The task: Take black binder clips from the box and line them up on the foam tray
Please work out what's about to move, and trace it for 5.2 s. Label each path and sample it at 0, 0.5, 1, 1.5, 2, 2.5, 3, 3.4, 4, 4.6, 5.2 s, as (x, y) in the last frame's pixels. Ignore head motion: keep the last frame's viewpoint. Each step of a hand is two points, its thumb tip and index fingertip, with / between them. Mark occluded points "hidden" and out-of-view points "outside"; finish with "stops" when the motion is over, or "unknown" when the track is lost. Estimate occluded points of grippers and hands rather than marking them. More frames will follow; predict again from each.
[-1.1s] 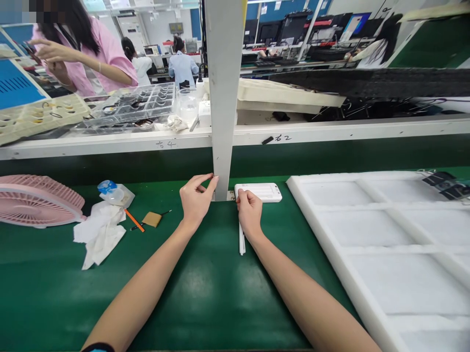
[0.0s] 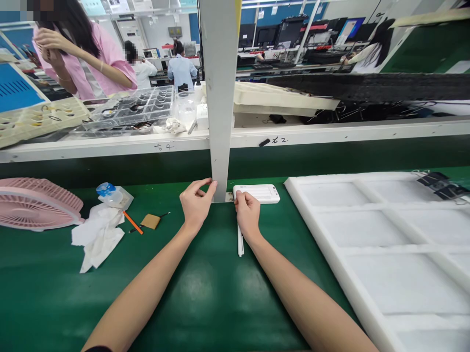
left hand: (215, 182)/(213, 180) (215, 185)/(213, 182) (215, 184)/(213, 181) (214, 187)/(213, 183) (215, 189)/(214, 186) (216, 188)/(214, 185) (216, 191)/(214, 189) (216, 194)/(215, 194) stops

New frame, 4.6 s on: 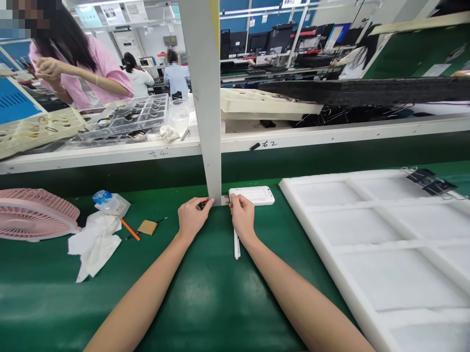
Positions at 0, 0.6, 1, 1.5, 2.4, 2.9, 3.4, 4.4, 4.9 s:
left hand: (211, 199)/(209, 201) (211, 198)/(210, 198) (211, 197)/(209, 196) (210, 193)/(209, 191) (210, 190)/(208, 187) (210, 193)/(208, 188) (210, 195)/(209, 192) (210, 195)/(209, 191) (212, 197)/(210, 196)

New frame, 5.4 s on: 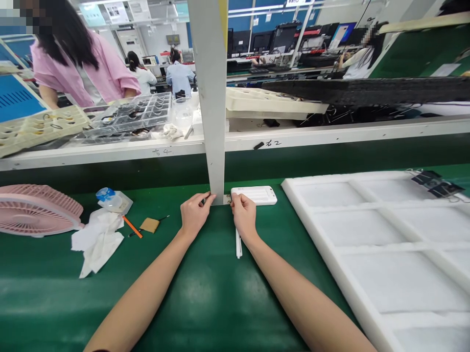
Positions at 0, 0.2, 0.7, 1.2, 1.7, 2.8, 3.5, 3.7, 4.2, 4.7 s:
left hand: (214, 195)/(212, 194) (214, 197)/(212, 196) (214, 199)/(212, 198) (215, 202)/(213, 204) (214, 204)/(212, 205) (211, 205)/(212, 207) (211, 204)/(212, 205) (212, 203)/(212, 205) stops

